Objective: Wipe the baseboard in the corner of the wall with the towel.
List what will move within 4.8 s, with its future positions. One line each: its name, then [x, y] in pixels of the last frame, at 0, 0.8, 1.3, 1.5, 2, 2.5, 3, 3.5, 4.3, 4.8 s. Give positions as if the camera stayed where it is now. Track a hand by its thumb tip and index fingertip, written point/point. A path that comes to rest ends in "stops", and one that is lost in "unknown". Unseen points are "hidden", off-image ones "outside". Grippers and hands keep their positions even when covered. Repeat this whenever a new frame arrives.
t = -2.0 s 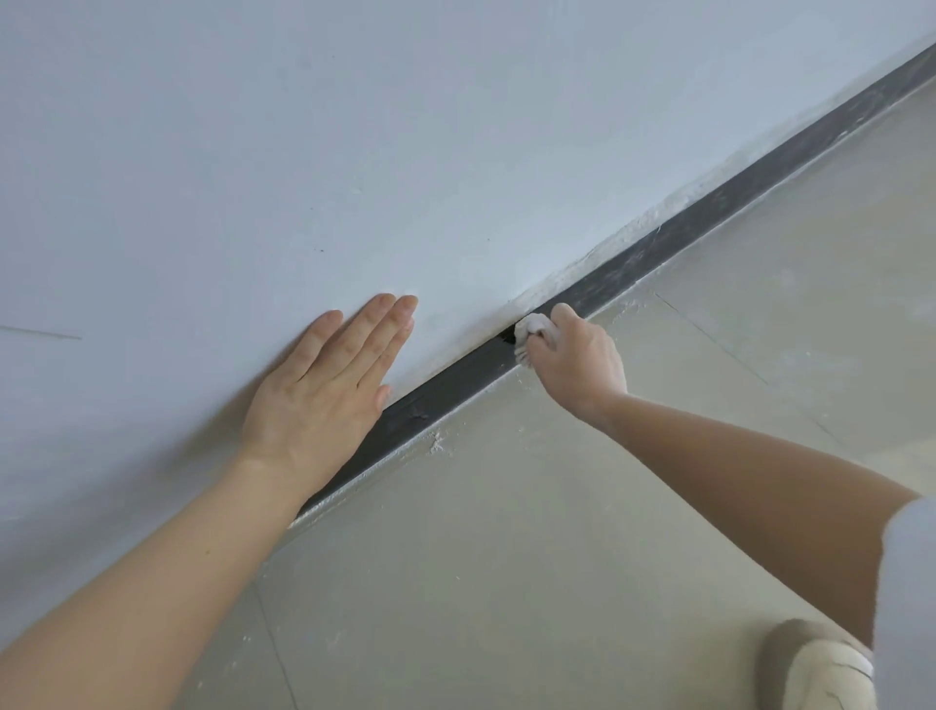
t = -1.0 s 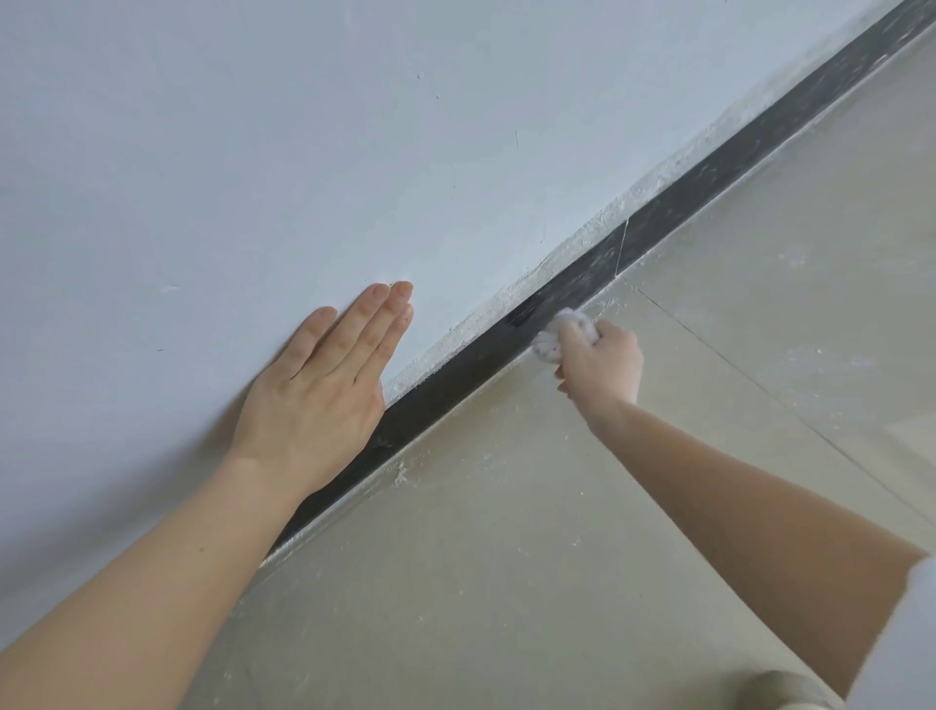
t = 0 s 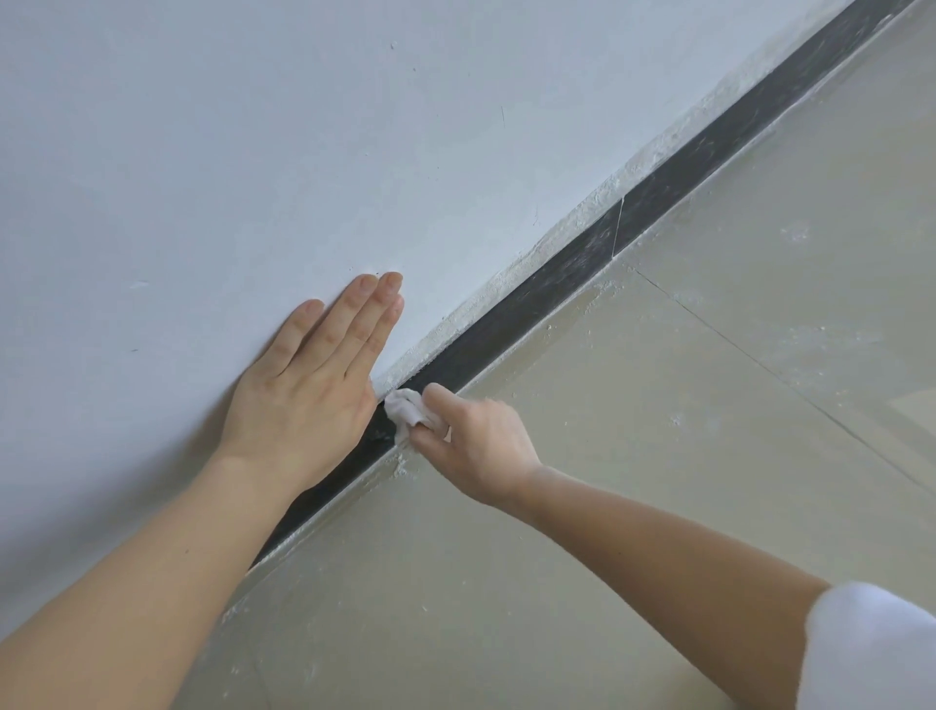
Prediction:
small white towel: [408, 411] [400, 446] [534, 333] [399, 452] [568, 309] [586, 273] [532, 343] [603, 247] [635, 228] [562, 305]
left hand: [366, 359]/[396, 286] [406, 348]/[435, 265] [437, 309]/[469, 231] [428, 308]/[470, 231] [446, 301]/[477, 224] [476, 279]/[510, 202] stops
right hand: [409, 414]/[447, 422] [416, 441]/[430, 447] [537, 332]/[560, 358] [407, 443]/[433, 464] [578, 311]/[587, 340] [593, 271]/[583, 281] [519, 353]/[546, 355] [607, 249]/[613, 253] [638, 227]/[642, 232] [564, 308]/[577, 312]

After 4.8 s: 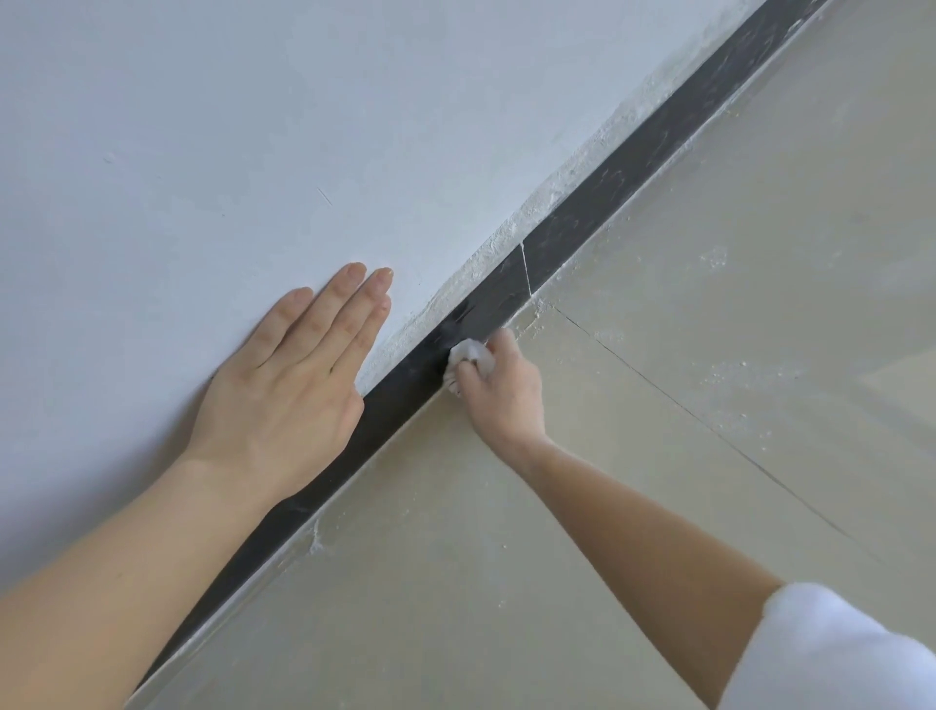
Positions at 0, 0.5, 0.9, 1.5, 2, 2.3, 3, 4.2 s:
small white towel: [468, 360] [532, 272] [429, 385] [434, 429] [637, 206] [611, 184] [388, 427] [532, 259]
left hand: [347, 358]/[374, 274] [367, 334]/[393, 244] [310, 311]/[353, 199] [274, 325]/[323, 220] [333, 305]/[386, 198] [404, 239]/[447, 129] [320, 303]/[384, 209] [465, 227]/[510, 118]
right hand: [473, 362]/[482, 369] [529, 275]/[552, 291] [441, 396]/[436, 378] [441, 442]/[452, 431] [641, 202]/[675, 189] [607, 174]/[636, 156] [404, 436]/[416, 425] [530, 276]/[565, 250]

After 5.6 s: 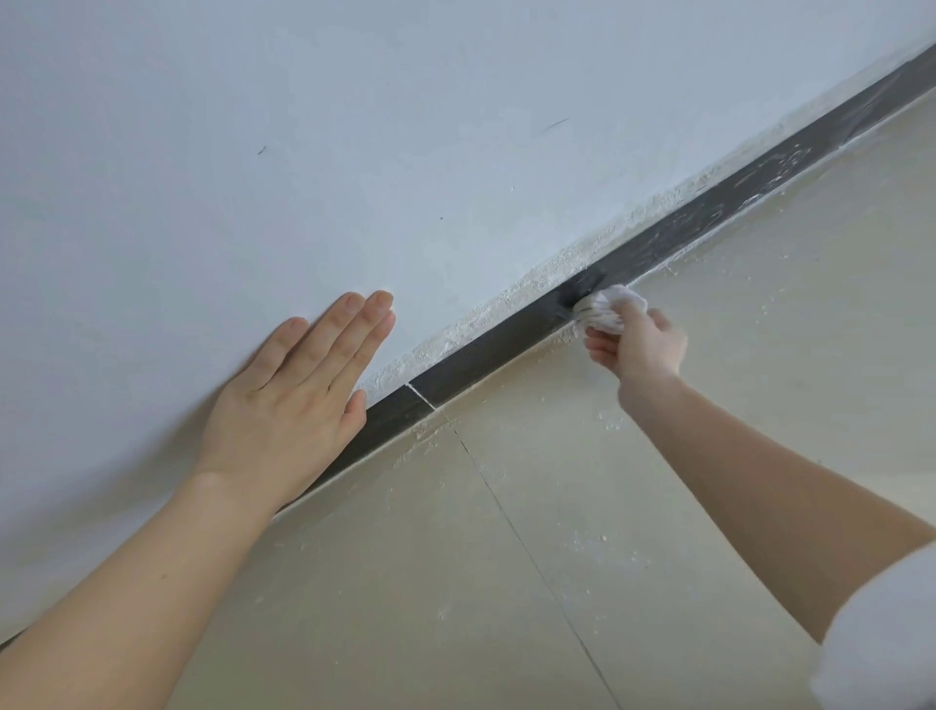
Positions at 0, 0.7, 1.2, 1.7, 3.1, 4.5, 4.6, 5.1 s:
small white towel: [605, 307] [455, 367] [516, 352] [699, 235] [575, 304] [733, 202] [707, 232] [732, 198]
left hand: [363, 378]/[388, 304] [355, 380]/[385, 298] [458, 327]/[500, 240] [480, 292]/[522, 210] [506, 299]/[540, 210] [601, 229]/[632, 119] [617, 209]/[650, 118] [676, 181]/[722, 97]
right hand: [614, 310]/[611, 319] [450, 374]/[477, 371] [520, 359]/[550, 360] [703, 240]/[714, 256] [566, 307]/[605, 316] [743, 187]/[770, 187] [712, 221]/[743, 224] [738, 195]/[759, 198]

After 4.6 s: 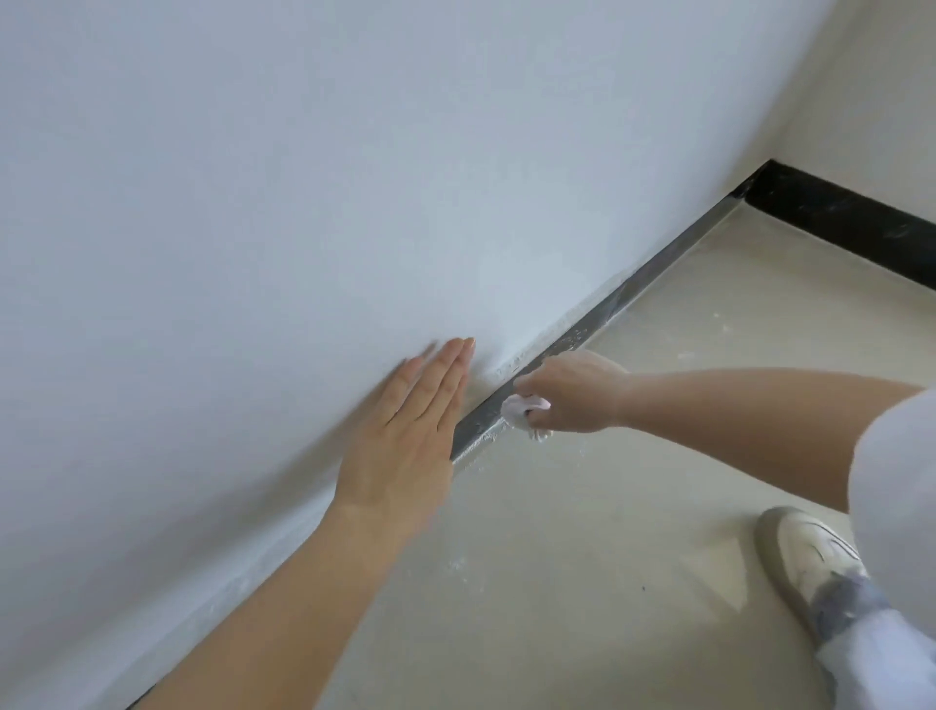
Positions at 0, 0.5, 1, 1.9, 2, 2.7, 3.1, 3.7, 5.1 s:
small white towel: [524, 411] [540, 375] [506, 426] [590, 356] [575, 376] [604, 340] [597, 338] [561, 369] [608, 329]
left hand: [445, 425]/[463, 349] [493, 379]/[515, 320] [505, 370]/[523, 312] [516, 340]/[544, 285] [499, 341]/[540, 287] [482, 340]/[544, 289] [488, 337]/[548, 285] [486, 339]/[544, 287] [497, 335]/[552, 286]
right hand: [526, 403]/[547, 405] [544, 372]/[558, 375] [517, 432]/[505, 422] [591, 360]/[615, 363] [575, 384]/[601, 381] [606, 348]/[631, 350] [605, 335]/[616, 342] [562, 377]/[594, 374] [608, 338]/[637, 344]

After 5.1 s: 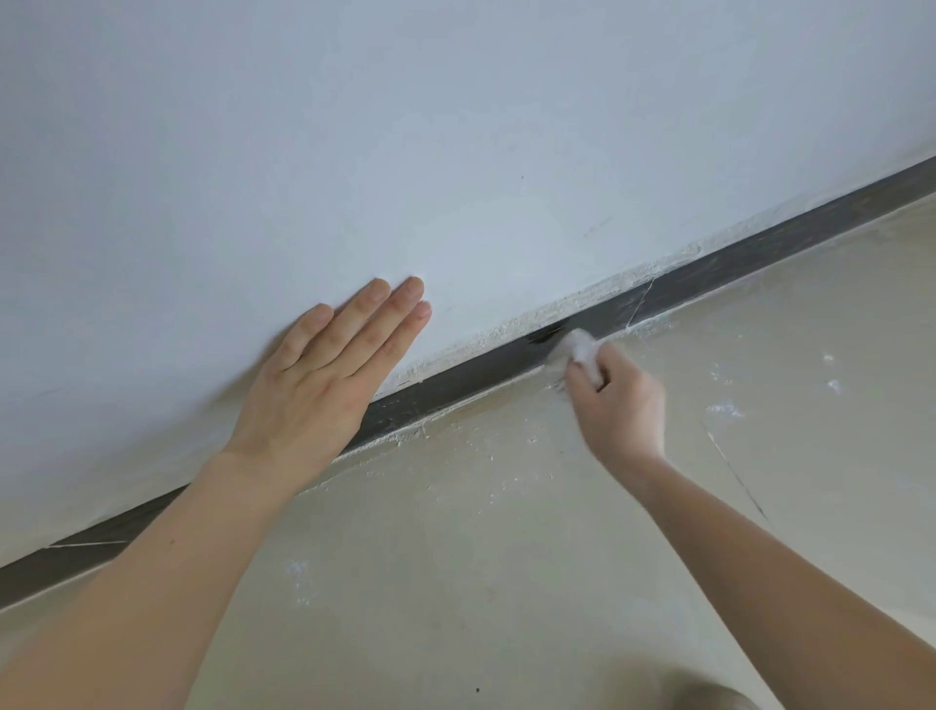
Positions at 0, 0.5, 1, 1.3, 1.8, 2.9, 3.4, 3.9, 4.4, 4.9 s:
small white towel: [576, 354] [568, 338] [608, 324] [723, 272] [690, 292] [669, 309] [760, 262] [724, 269] [705, 295] [721, 285]
left hand: [347, 345]/[423, 296] [421, 357]/[428, 285] [525, 343]/[537, 259] [545, 333]/[560, 247] [543, 327]/[568, 246] [618, 284]/[668, 206] [645, 260]/[696, 181] [645, 267]/[687, 184] [639, 275]/[685, 184] [648, 282]/[694, 183]
right hand: [579, 365]/[605, 392] [575, 341]/[607, 355] [613, 331]/[644, 348] [742, 269]/[761, 296] [708, 287]/[704, 310] [674, 311]/[714, 315] [761, 264]/[778, 282] [720, 277]/[740, 280] [710, 299]/[717, 311] [725, 280]/[723, 298]

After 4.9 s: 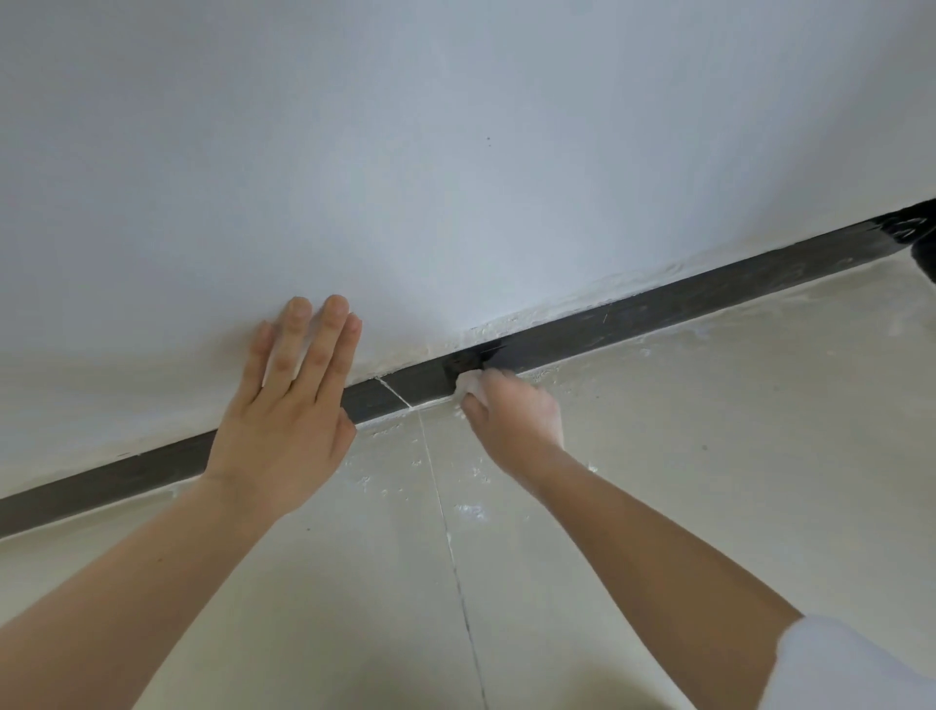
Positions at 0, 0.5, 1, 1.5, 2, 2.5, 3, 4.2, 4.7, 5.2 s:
small white towel: [471, 385] [632, 379] [543, 338] [691, 319] [564, 357] [613, 362] [645, 327] [801, 300] outside [880, 245]
left hand: [336, 390]/[347, 305] [456, 345]/[515, 262] [509, 291]/[582, 228] [528, 288]/[586, 233] [520, 290]/[588, 233] [525, 288]/[589, 229] [531, 290]/[600, 226] [675, 213]/[765, 134] [720, 205]/[838, 129] [689, 205]/[820, 132]
right hand: [473, 381]/[474, 398] [652, 375]/[663, 392] [541, 356]/[544, 358] [697, 321]/[715, 358] [579, 356]/[589, 379] [631, 361]/[632, 375] [664, 325]/[655, 319] [826, 295]/[822, 307] outside [886, 241]/[861, 262]

